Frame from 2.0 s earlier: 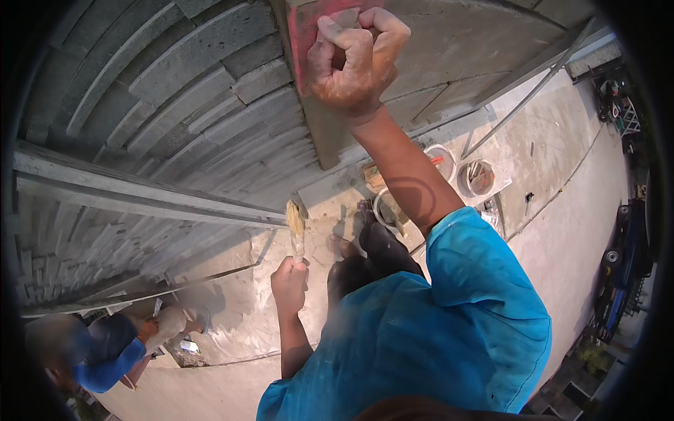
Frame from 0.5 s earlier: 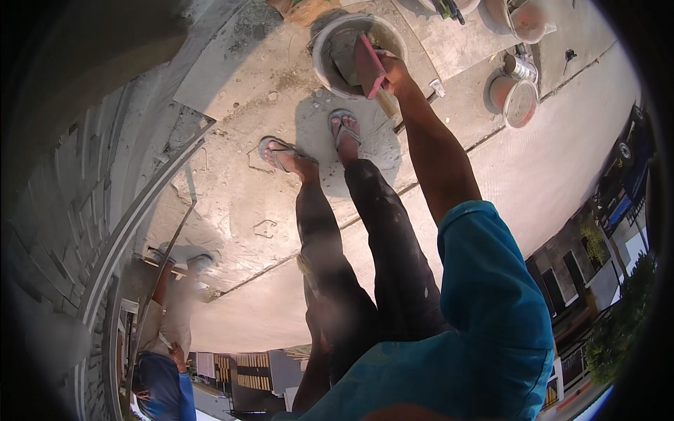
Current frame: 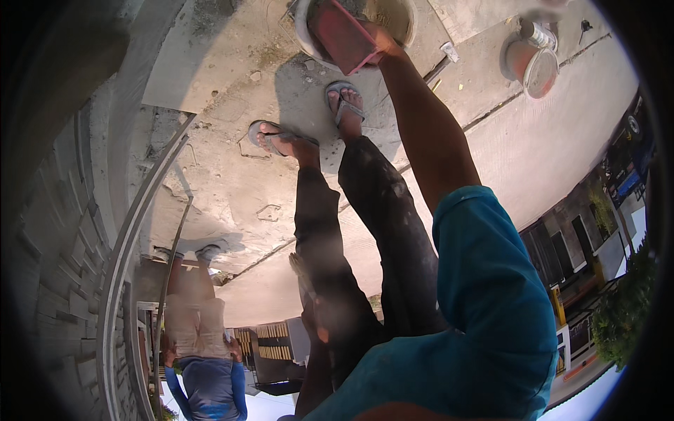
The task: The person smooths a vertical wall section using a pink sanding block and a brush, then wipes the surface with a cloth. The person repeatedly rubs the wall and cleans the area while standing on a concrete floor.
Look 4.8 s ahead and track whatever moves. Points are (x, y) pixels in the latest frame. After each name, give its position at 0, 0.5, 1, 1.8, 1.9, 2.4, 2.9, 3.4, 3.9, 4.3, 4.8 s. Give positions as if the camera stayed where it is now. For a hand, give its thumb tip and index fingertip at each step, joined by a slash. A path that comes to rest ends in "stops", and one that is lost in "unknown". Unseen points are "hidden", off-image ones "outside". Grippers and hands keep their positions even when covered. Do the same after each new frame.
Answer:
pink sanding block (hand float): (342, 35) outside hidden hidden hidden hidden hidden hidden hidden hidden hidden
wooden-handled paintbrush: (302, 276) (276, 299) (243, 280) (232, 277) (234, 271) (233, 285) (235, 281) (218, 284) (228, 290) (230, 274) (180, 340)
left hand: (318, 300)/(322, 301) (299, 319)/(310, 323) (276, 301)/(273, 300) (261, 300)/(259, 300) (259, 293)/(257, 293) (256, 303)/(258, 303) (257, 300)/(264, 300) (237, 301)/(247, 301) (253, 307)/(259, 308) (260, 294)/(264, 297) (214, 361)/(226, 354)

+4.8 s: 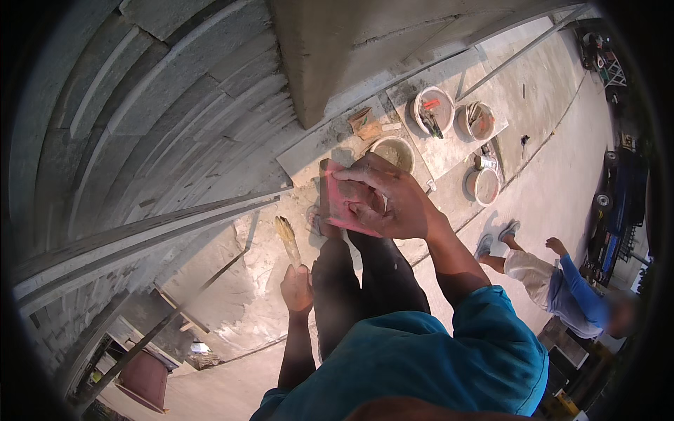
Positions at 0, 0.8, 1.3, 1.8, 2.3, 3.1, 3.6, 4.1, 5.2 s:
pink sanding block (hand float): (345, 200) (303, 36) (318, 57) (316, 64) outside (438, 0) hidden (416, 176) (486, 172)
wooden-handled paintbrush: (289, 242) (295, 245) (298, 246) (299, 245) (296, 246) (322, 228) (255, 212) (274, 190) (349, 241)
left hand: (302, 267)/(307, 275) (301, 271)/(305, 280) (302, 270)/(307, 279) (303, 271)/(309, 279) (302, 275)/(308, 281) (331, 274)/(340, 276) (277, 258)/(275, 238) (283, 216)/(283, 219) (352, 252)/(358, 265)
right hand: (357, 208)/(340, 173) (313, 42)/(337, 0) (309, 74)/(331, 55) (307, 74)/(324, 58) outside (416, 43)/(487, 13) unknown

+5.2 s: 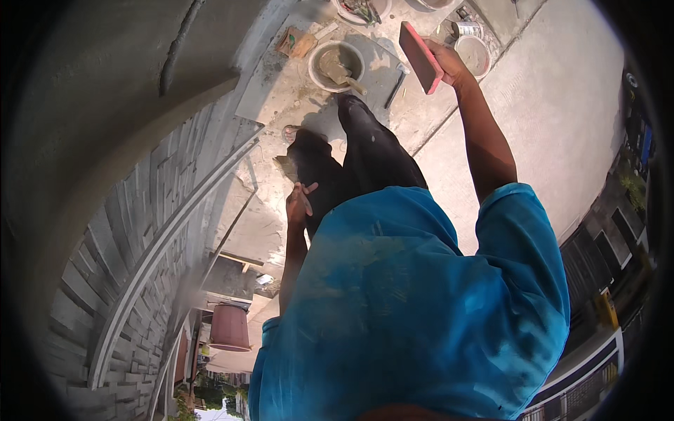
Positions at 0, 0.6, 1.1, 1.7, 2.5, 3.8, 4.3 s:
pink sanding block (hand float): (420, 57) (339, 72) (341, 75) (277, 127) (41, 266) (55, 237) (39, 202)
wooden-handled paintbrush: (292, 175) (320, 192) (315, 196) (278, 178) (260, 224) (252, 218) (259, 223)
left hand: (297, 183)/(307, 193) (332, 202)/(336, 207) (326, 203)/(329, 202) (286, 193)/(296, 200) (268, 222)/(281, 220) (260, 217)/(275, 216) (266, 221)/(279, 221)
right hand: (432, 39)/(421, 39) (341, 63)/(339, 64) (340, 71)/(340, 68) (285, 122)/(266, 91) (52, 245)/(32, 286) (68, 219)/(47, 257) (66, 186)/(46, 231)

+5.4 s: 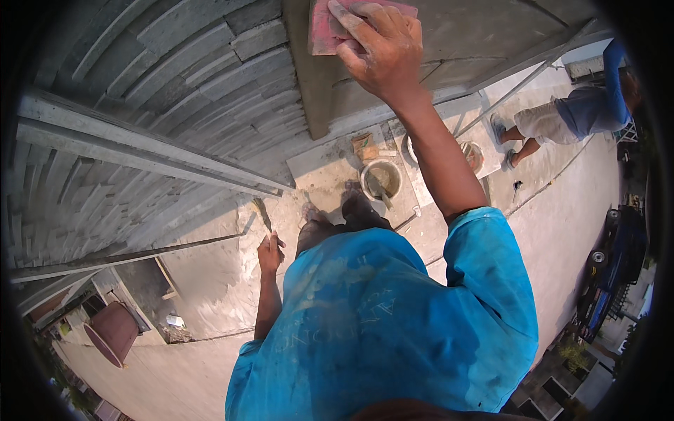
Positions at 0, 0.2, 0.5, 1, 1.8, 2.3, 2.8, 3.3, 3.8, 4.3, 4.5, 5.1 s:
pink sanding block (hand float): (350, 26) (353, 41) (343, 73) (383, 130) (423, 200) (422, 226) (442, 152) (479, 164) (451, 200) (328, 225) (310, 224) (327, 220)
wooden-handled paintbrush: (264, 217) (265, 217) (267, 210) (326, 161) (344, 184) (379, 193) (362, 232) (369, 224) (337, 247) (296, 258) (290, 240) (307, 218)
bucket holding water and trowels: (471, 158) (471, 158) (471, 158) (471, 158) (471, 158) (471, 158) (471, 158) (468, 156) (430, 171) (307, 210) (290, 214) (294, 212)
left hand: (273, 231)/(280, 245) (273, 232)/(281, 245) (276, 228)/(283, 241) (316, 195)/(310, 201) (335, 206)/(327, 205) (371, 206)/(365, 204) (364, 240)/(357, 245) (373, 234)/(372, 240) (342, 261)/(338, 262) (299, 274)/(296, 271) (291, 256)/(288, 253) (309, 230)/(306, 229)
right hand: (348, 44)/(333, 17) (347, 52)/(333, 24) (352, 84)/(343, 58) (402, 128)/(394, 96) (436, 201)/(428, 190) (430, 228)/(423, 222) (446, 148)/(444, 153) (480, 159)/(476, 158) (457, 189)/(446, 192) (330, 215)/(323, 215) (312, 212)/(305, 215) (328, 217)/(325, 215)

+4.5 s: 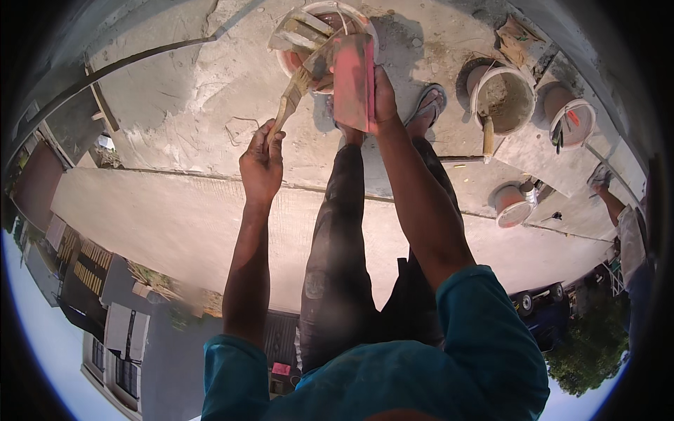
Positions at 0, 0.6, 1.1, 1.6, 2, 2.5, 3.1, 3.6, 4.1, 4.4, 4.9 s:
pink sanding block (hand float): (354, 83) (392, 98) (369, 84) (384, 82) (400, 97) (368, 106) (391, 92) (366, 105) (374, 107) (405, 92) (388, 80)
wooden-handled paintbrush: (292, 97) (348, 61) (340, 78) (355, 73) (348, 59) (352, 77) (349, 57) (353, 66) (348, 66) (345, 59) (359, 92)
bucket holding water and trowels: (324, 44) (337, 51) stops
left hand: (277, 135)/(275, 123) (338, 85)/(333, 79) (329, 115)/(329, 94) (340, 110)/(340, 88) (343, 68)/(339, 59) (333, 124)/(334, 102) (342, 72)/(337, 67) (336, 109)/(342, 87) (338, 89)/(342, 72) (344, 70)/(340, 65) (336, 130)/(338, 107)
right hand: (375, 66)/(353, 58) (401, 96)/(393, 83) (373, 77)/(366, 71) (387, 73)/(379, 66) (414, 92)/(398, 82) (376, 82)/(365, 81) (411, 87)/(391, 78) (380, 85)/(370, 86) (384, 92)/(373, 87) (408, 100)/(417, 82) (378, 97)/(390, 76)

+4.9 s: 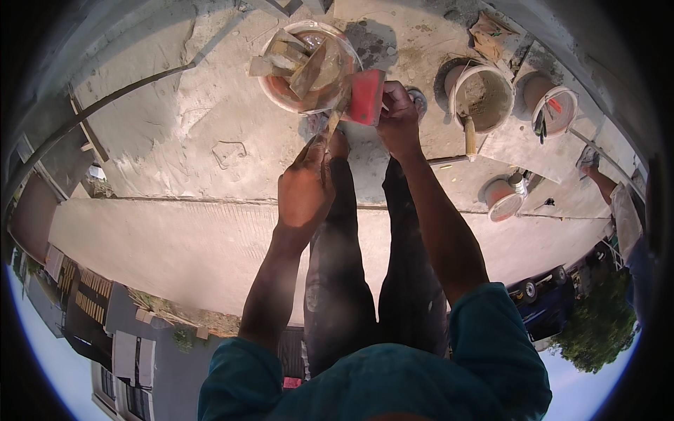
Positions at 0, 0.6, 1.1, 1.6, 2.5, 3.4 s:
pink sanding block (hand float): (363, 98) (280, 214) (626, 283) hidden hidden hidden
wooden-handled paintbrush: (336, 114) (249, 274) outside (599, 304) (304, 213) (339, 176)
left hand: (317, 153)/(317, 131) (236, 322)/(223, 300) outside (531, 382)/(557, 324) (229, 304)/(230, 240) (206, 284)/(211, 221)
right hand: (355, 115)/(364, 93) (304, 203)/(289, 153) (630, 293)/(639, 263) unknown

